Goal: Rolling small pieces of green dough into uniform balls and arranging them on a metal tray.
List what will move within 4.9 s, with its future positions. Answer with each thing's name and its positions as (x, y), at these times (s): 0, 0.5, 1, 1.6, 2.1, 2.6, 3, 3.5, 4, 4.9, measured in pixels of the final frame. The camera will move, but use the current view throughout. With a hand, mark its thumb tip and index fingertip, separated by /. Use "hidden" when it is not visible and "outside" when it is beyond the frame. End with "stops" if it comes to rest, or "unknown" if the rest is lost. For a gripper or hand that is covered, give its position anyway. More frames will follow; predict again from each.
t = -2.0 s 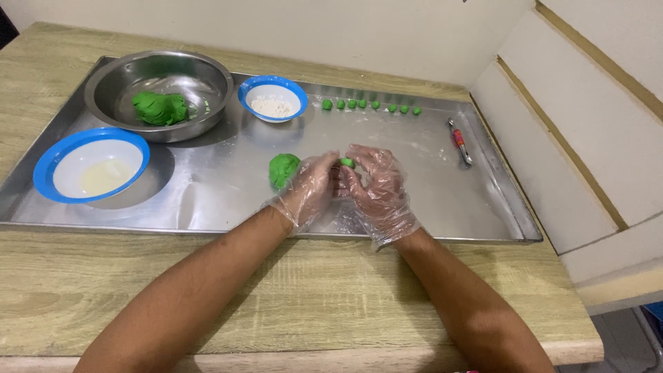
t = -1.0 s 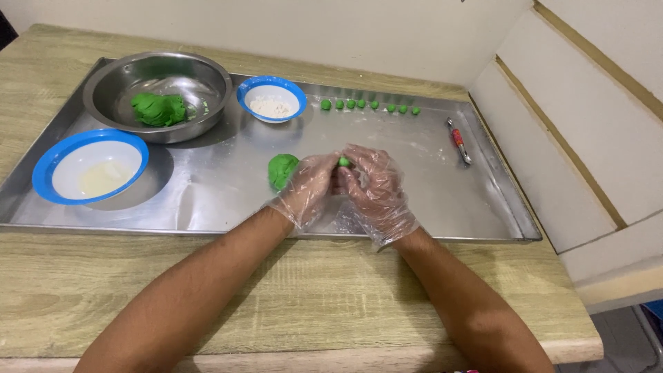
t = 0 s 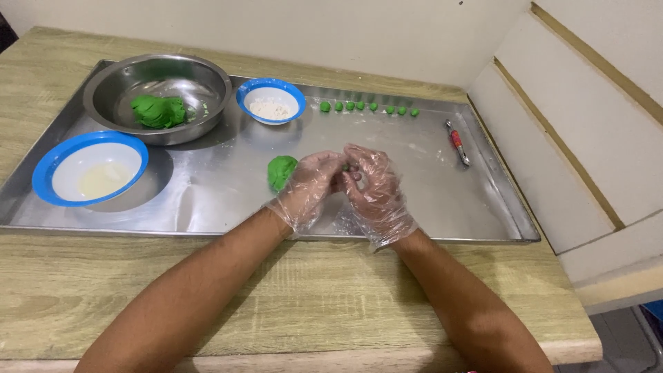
left hand: (351, 155)/(353, 161) (326, 141)/(353, 165) (294, 136)/(340, 140) (317, 142)/(352, 166) (290, 138)/(341, 138) (327, 154)/(365, 167) (294, 130)/(349, 135) (333, 148)/(370, 157) (296, 129)/(351, 132) (317, 138)/(362, 140)
right hand: (346, 173)/(348, 153) (338, 185)/(332, 162) (331, 209)/(319, 190) (323, 196)/(321, 167) (307, 214)/(307, 174) (325, 208)/(325, 170) (312, 207)/(311, 170) (315, 198)/(316, 165) (313, 214)/(308, 162) (327, 207)/(322, 156)

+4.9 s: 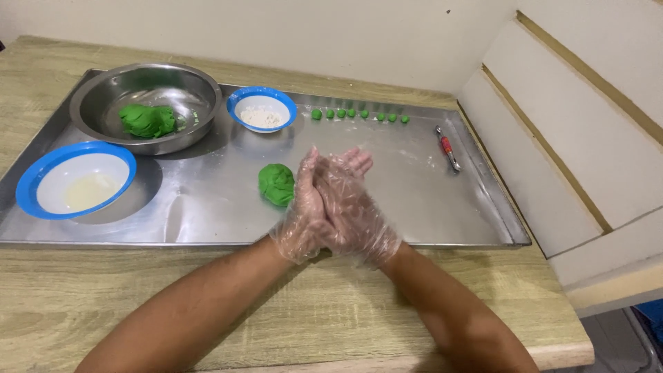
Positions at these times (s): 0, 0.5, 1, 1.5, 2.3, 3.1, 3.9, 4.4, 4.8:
left hand: (309, 145)/(354, 147) (339, 156)/(371, 169) (314, 149)/(359, 148) (331, 159)/(353, 163) (321, 154)/(368, 171) (322, 148)/(338, 170) (319, 147)/(357, 174) (340, 172)/(342, 177) (345, 176)/(347, 177)
right hand: (319, 214)/(314, 163) (321, 206)/(319, 180) (323, 173)/(349, 159) (323, 204)/(318, 182) (317, 208)/(318, 184) (312, 195)/(306, 167) (312, 200)/(317, 194) (333, 184)/(334, 168) (334, 187)/(332, 164)

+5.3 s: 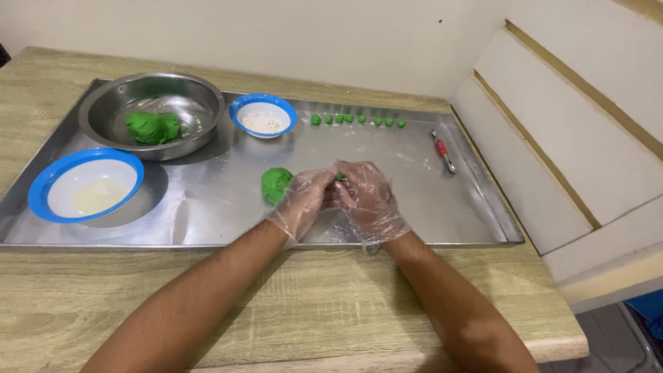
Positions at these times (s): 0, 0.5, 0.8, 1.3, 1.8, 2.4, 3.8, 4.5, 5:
small green dough ball: (339, 176) (337, 176) (335, 174) (334, 177) (339, 178) (335, 175) (332, 174) (330, 165) (332, 174)
left hand: (345, 170)/(348, 177) (342, 164)/(346, 175) (347, 169)/(351, 175) (340, 170)/(345, 181) (341, 174)/(344, 178) (331, 168)/(344, 178) (339, 177)/(345, 169) (342, 166)/(342, 164) (341, 175)/(345, 165)

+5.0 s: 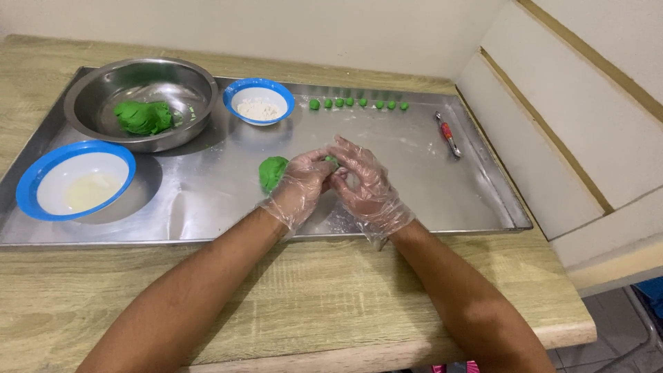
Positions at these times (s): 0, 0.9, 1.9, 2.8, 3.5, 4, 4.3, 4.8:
small green dough ball: (330, 162) hidden hidden hidden (320, 167) (336, 161) (346, 157) (349, 159)
left hand: (340, 162)/(344, 152) (339, 152)/(346, 163) (368, 191)/(341, 197) (368, 167)/(344, 182) (305, 141)/(328, 148) (315, 147)/(336, 158) (327, 152)/(340, 153) (335, 155)/(340, 157)
right hand: (331, 175)/(329, 147) (328, 179)/(327, 166) (358, 177)/(355, 118) (325, 191)/(338, 133) (331, 173)/(327, 152) (335, 171)/(329, 162) (337, 164)/(342, 150) (353, 158)/(347, 146)

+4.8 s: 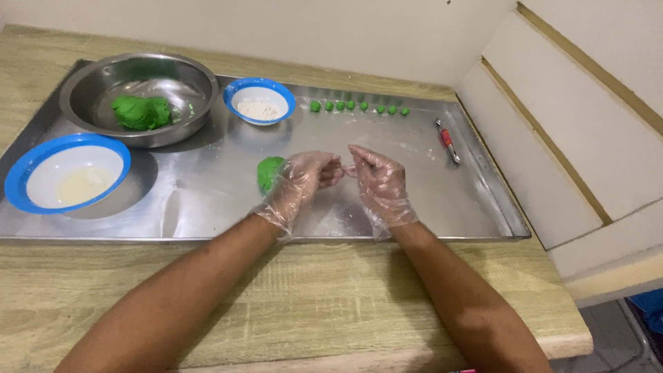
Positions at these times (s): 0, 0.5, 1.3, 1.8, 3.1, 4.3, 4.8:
left hand: (335, 156)/(340, 158) (309, 182)/(309, 163) (330, 189)/(339, 169) (356, 213)/(364, 171) (343, 207)/(352, 164) (336, 227)/(348, 186) (349, 203)/(329, 159)
right hand: (353, 159)/(348, 147) (342, 166)/(346, 154) (356, 160)/(339, 161) (378, 133)/(334, 177) (374, 153)/(314, 169) (397, 153)/(340, 159) (385, 152)/(325, 164)

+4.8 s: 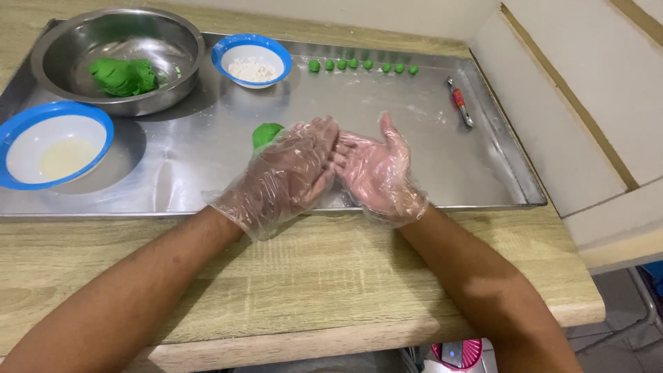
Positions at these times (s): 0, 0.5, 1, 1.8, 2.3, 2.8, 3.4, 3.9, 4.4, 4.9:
left hand: (349, 170)/(327, 123) (341, 186)/(348, 148) (329, 166)/(333, 136) (324, 155)/(324, 138) (325, 162)/(324, 143) (330, 168)/(331, 140) (329, 169)/(327, 140) (325, 162)/(323, 135) stops
right hand: (388, 112)/(323, 128) (394, 114)/(330, 121) (375, 119)/(331, 130) (328, 138)/(321, 136) (328, 145)/(321, 148) (327, 147)/(324, 148) (321, 157)/(316, 145) (324, 149)/(322, 142) stops

